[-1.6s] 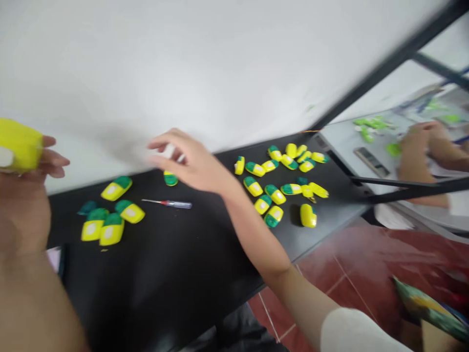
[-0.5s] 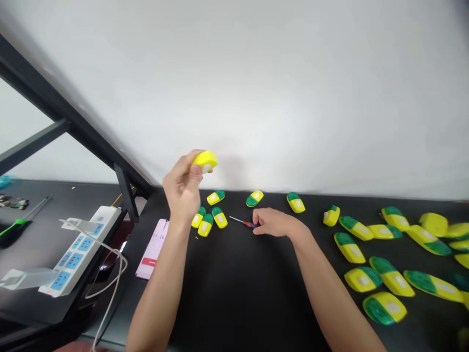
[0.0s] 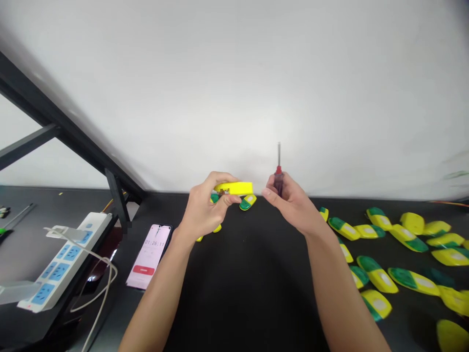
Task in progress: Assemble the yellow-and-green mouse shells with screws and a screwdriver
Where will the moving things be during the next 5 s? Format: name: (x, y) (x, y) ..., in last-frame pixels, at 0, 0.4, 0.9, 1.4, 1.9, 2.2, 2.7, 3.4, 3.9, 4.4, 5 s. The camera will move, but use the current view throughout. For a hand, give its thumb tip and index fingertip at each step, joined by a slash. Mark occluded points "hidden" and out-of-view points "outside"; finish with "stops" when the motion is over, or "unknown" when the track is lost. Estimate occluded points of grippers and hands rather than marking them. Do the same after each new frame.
yellow mouse shell: (235, 189) (238, 188) (247, 192) (234, 184) (228, 180) (227, 179) (222, 178) stops
screwdriver with clear and red handle: (278, 174) (280, 181) (280, 176) (275, 176) (264, 187) (263, 185) (255, 186) (251, 188) (254, 190) (253, 188) (279, 174)
left hand: (243, 192)/(237, 185) (248, 188)/(237, 189) (250, 201)/(252, 186) (234, 177)/(238, 163) (241, 182)/(235, 169) (239, 180)/(234, 168) (230, 180)/(228, 164) (226, 181)/(227, 168) (229, 183)/(230, 172) (228, 182)/(228, 172) (231, 178)/(227, 171)
right hand: (260, 187)/(269, 190) (248, 193)/(269, 192) (244, 192)/(268, 192) (269, 181)/(264, 185) (272, 189)/(258, 189) (269, 186)/(257, 188) (259, 184)/(253, 195) (252, 194)/(248, 191) (251, 189)/(243, 190) (252, 189)/(247, 198) (280, 184)/(272, 173)

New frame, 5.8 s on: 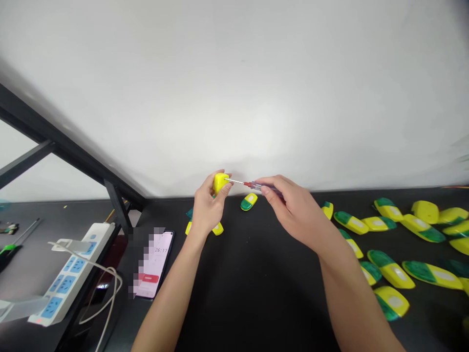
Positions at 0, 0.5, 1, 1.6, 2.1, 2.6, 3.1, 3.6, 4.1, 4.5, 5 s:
screwdriver with clear and red handle: (255, 185) (254, 192) (251, 186) (247, 186) (254, 187) (246, 185) (244, 186) (245, 188) (242, 191) (241, 195) (241, 197)
left hand: (231, 182)/(226, 173) (231, 183)/(229, 176) (230, 184)/(225, 175) (225, 184)/(222, 173) (230, 186)/(226, 174) (224, 184)/(219, 173) (221, 184)/(217, 172) stops
right hand: (263, 189)/(254, 189) (257, 196)/(252, 195) (263, 193)/(251, 189) (260, 188)/(257, 189) (264, 180)/(261, 190) (257, 184)/(252, 187) (254, 189)/(250, 182) (258, 185)/(252, 193) (254, 190)/(250, 194) (250, 195)/(251, 193) (250, 193)/(250, 195)

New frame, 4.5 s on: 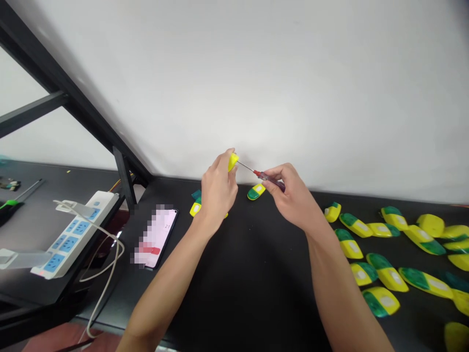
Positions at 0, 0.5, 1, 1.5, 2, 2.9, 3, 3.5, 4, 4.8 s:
yellow mouse shell: (233, 160) (234, 159) (223, 153) (231, 236) (240, 241) (243, 235) (243, 235) (241, 236) (246, 238) (246, 230)
screwdriver with clear and red handle: (262, 175) (262, 177) (278, 184) (268, 240) (288, 262) stops
green mouse button cover: (196, 195) (196, 195) (196, 195) (196, 195) (196, 195) (200, 198) (201, 198) (206, 199) (248, 228) (261, 225)
left hand: (232, 167)/(236, 152) (234, 165)/(239, 149) (230, 156)/(234, 138) (235, 241)/(240, 222) (245, 254)/(247, 222) (201, 201)/(207, 191) (202, 202)/(207, 192) (205, 198)/(208, 191) (247, 226)/(248, 220) (253, 241)/(253, 217)
right hand: (263, 181)/(264, 179) (264, 179)/(263, 181) (275, 167)/(267, 184) (261, 222)/(265, 225) (238, 248)/(237, 238) (247, 244)/(246, 233) (247, 245)/(246, 234) (246, 246)/(245, 235) (245, 239)/(248, 227) (259, 227)/(255, 218)

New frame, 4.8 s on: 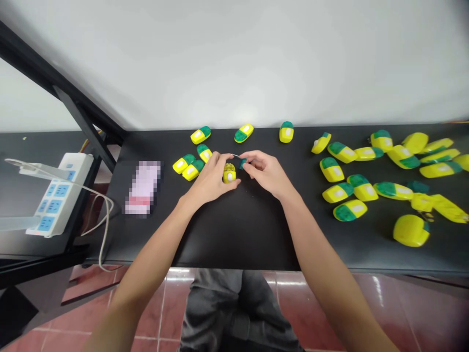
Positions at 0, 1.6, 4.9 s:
yellow mouse shell: (229, 173) (228, 170) (241, 175)
green mouse button cover: (243, 163) (238, 169) (250, 172)
left hand: (237, 182)/(236, 160) (230, 174)/(233, 161) (243, 184)/(250, 168)
right hand: (241, 166)/(238, 160) (236, 175)/(234, 168) (277, 151)/(274, 149)

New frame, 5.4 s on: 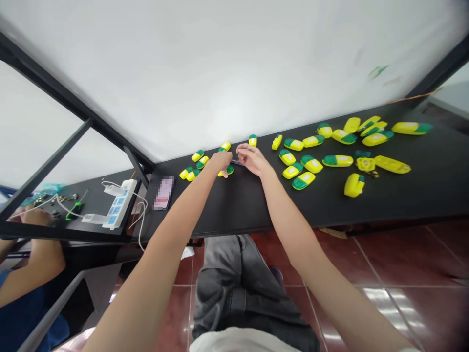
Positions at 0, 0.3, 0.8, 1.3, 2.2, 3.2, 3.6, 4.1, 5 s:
yellow mouse shell: (223, 173) (223, 172) (226, 170) (217, 165) (220, 169) (216, 165) (212, 166) (211, 166) (192, 127)
screwdriver with clear and red handle: (237, 162) (237, 162) (237, 162) (237, 162) (237, 162) (245, 160) (249, 154) (250, 148) (236, 110)
green mouse button cover: (230, 170) (230, 171) (229, 169) (213, 162) (215, 167) hidden hidden hidden (186, 125)
left hand: (223, 179)/(228, 169) (223, 178)/(230, 169) (224, 178)/(229, 170) (219, 165)/(218, 162) (222, 174)/(225, 168) (218, 163)/(220, 157) (217, 164)/(215, 160) (216, 163)/(214, 162) (195, 122)/(197, 123)
right hand: (235, 151)/(239, 149) (238, 149)/(239, 147) (236, 147)/(238, 146) (230, 151)/(232, 151) (218, 166)/(224, 167) (232, 157)/(234, 153) (247, 159)/(244, 150) (235, 146)/(238, 147) (212, 100)/(208, 92)

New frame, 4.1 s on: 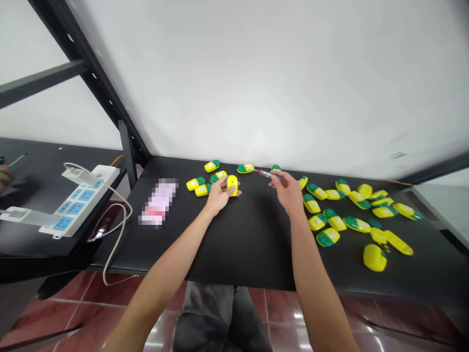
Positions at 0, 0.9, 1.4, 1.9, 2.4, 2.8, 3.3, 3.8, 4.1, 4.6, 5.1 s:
yellow mouse shell: (232, 185) (233, 134) (237, 135) (238, 135) (235, 137) (235, 138) (234, 139) stops
screwdriver with clear and red handle: (265, 173) (279, 135) (272, 136) (270, 140) (262, 144) (260, 144) (258, 146) (257, 147) (259, 147) (259, 147) (257, 149)
left hand: (242, 185)/(235, 180) (244, 131)/(238, 130) (249, 134)/(242, 129) (249, 134)/(242, 130) (243, 137)/(240, 133) (242, 138)/(240, 135) (240, 140)/(239, 135) (240, 141)/(239, 137) stops
right hand: (270, 173)/(268, 174) (293, 118)/(298, 107) (282, 122)/(291, 110) (281, 125)/(287, 115) (273, 133)/(272, 128) (270, 133)/(274, 130) (271, 134)/(271, 128) (270, 136)/(270, 133) (269, 135)/(269, 133) (272, 131)/(271, 133) (269, 134)/(270, 137)

